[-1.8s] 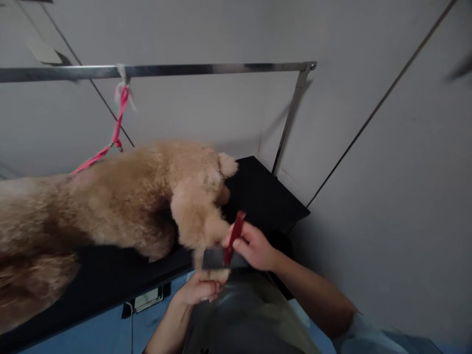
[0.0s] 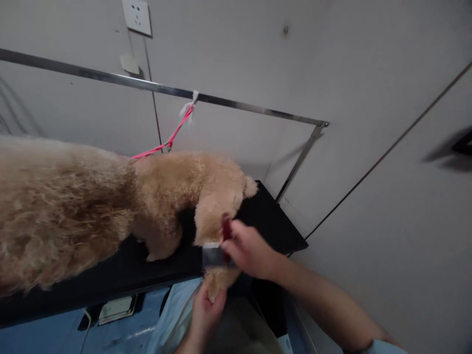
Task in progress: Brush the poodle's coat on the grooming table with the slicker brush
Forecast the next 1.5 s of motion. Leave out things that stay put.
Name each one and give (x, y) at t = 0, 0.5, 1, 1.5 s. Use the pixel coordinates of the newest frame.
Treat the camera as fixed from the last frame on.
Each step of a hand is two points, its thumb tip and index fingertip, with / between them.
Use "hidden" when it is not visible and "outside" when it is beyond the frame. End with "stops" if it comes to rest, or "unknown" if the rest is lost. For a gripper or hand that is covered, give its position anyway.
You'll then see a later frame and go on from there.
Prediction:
red-handled slicker brush: (221, 248) (232, 200) (219, 245) (244, 222)
right hand: (231, 224)/(232, 224) (234, 203)/(235, 202) (230, 221)/(231, 220) (240, 223)/(239, 218)

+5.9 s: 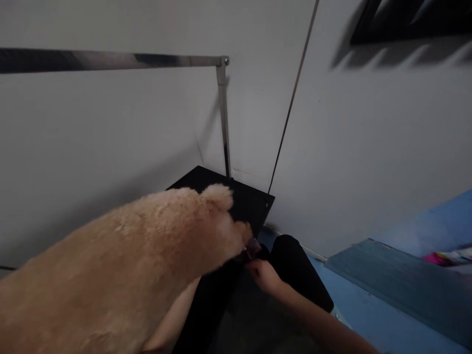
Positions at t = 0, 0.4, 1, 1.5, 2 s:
red-handled slicker brush: (250, 252) (247, 259) (232, 268) (241, 311) (231, 280)
right hand: (251, 273)/(241, 276) (249, 284)/(239, 285) (242, 310)/(231, 310) (239, 325)/(228, 327) (239, 334)/(227, 332)

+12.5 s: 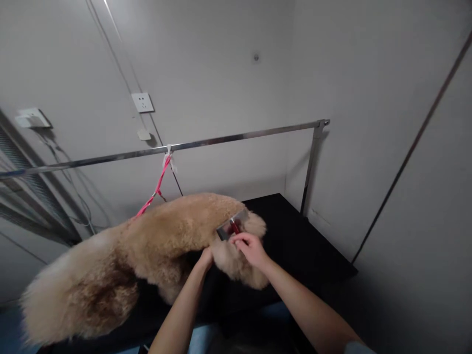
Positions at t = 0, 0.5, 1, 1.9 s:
red-handled slicker brush: (234, 227) (217, 254) (273, 249) (250, 238)
apricot poodle: (151, 248) (161, 244) (173, 237) (173, 237)
left hand: (222, 243)/(223, 248) (204, 247)/(204, 256) (240, 230)/(244, 227) (221, 229)/(226, 231)
right hand: (233, 260)/(230, 262) (212, 262)/(207, 264) (276, 264)/(267, 264) (268, 250)/(261, 241)

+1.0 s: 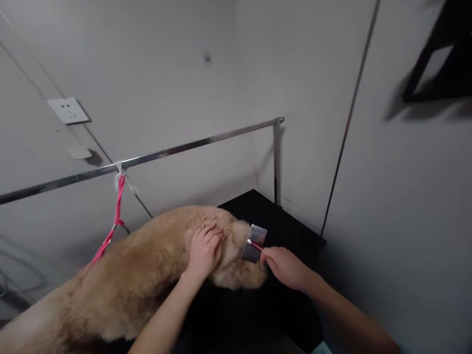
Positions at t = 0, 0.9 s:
red-handled slicker brush: (257, 246) (232, 243)
left hand: (221, 237)/(225, 233) (200, 242)/(206, 243)
right hand: (262, 259)/(254, 262) (252, 249)/(243, 242)

